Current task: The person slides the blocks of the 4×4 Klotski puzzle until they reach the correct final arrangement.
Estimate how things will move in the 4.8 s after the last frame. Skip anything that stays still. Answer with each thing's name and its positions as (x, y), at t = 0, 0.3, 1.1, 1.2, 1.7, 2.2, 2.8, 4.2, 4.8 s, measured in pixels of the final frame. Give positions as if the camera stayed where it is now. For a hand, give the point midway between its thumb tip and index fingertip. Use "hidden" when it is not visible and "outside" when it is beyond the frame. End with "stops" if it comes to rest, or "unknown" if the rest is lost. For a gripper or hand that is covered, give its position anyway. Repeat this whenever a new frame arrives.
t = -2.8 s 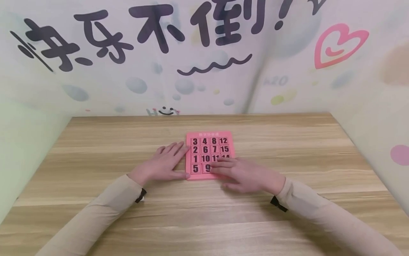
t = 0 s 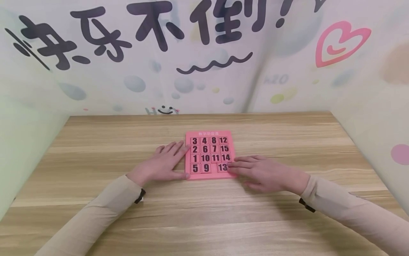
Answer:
pink number 14 tile: (226, 158) (226, 158) (226, 158) (226, 158) (226, 158) (226, 158) (226, 163) (227, 167) (227, 167)

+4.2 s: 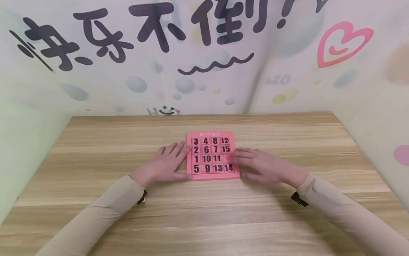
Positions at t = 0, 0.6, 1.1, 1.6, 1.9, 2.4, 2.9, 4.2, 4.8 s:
pink number 15 tile: (226, 149) (226, 149) (225, 149) (225, 150) (225, 152) (226, 155) stops
right hand: (234, 166) (229, 160) (230, 155) (231, 156) (232, 158) (232, 161) (233, 165) (231, 153) (230, 149)

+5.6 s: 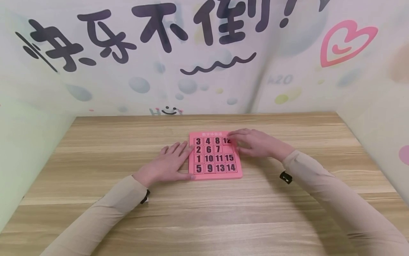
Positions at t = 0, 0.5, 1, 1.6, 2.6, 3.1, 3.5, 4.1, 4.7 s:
pink number 12 tile: (227, 141) (227, 142) (227, 146) stops
pink number 8 tile: (217, 141) (217, 141) (217, 141) (217, 141) (217, 141) (217, 141) (218, 140) (223, 140) (227, 140)
right hand: (231, 144) (231, 148) (232, 152) (233, 156) (226, 151) (220, 150) (221, 150) unknown

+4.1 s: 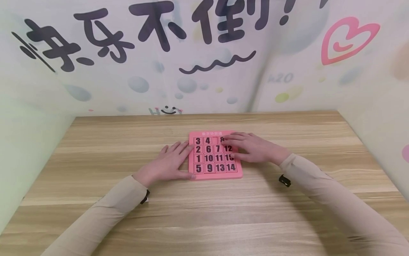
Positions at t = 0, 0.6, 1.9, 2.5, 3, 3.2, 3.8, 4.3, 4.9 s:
pink number 4 tile: (208, 141) (208, 141) (208, 141) (208, 141) (208, 140) (208, 141) (213, 140) (217, 140) (217, 141)

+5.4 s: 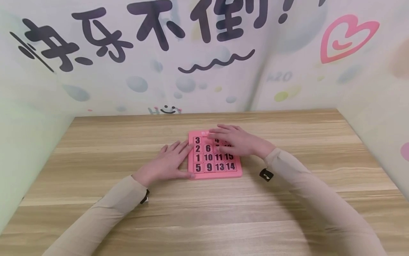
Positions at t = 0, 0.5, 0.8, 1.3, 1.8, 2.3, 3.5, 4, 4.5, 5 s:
pink number 3 tile: (197, 140) (197, 140) (198, 140) (199, 141) hidden hidden (207, 140) stops
right hand: (211, 142) (202, 143) (200, 146) (202, 147) unknown

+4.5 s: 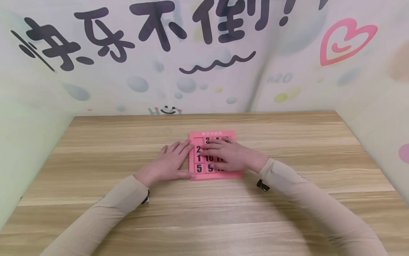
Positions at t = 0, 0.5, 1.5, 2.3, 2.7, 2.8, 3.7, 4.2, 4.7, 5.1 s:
pink number 2 tile: (199, 149) (198, 147) (198, 141) stops
pink number 1 tile: (199, 159) (199, 159) (199, 159) (199, 159) (199, 159) (199, 159) (199, 154) (198, 151) stops
right hand: (205, 159) (204, 158) (204, 150) unknown

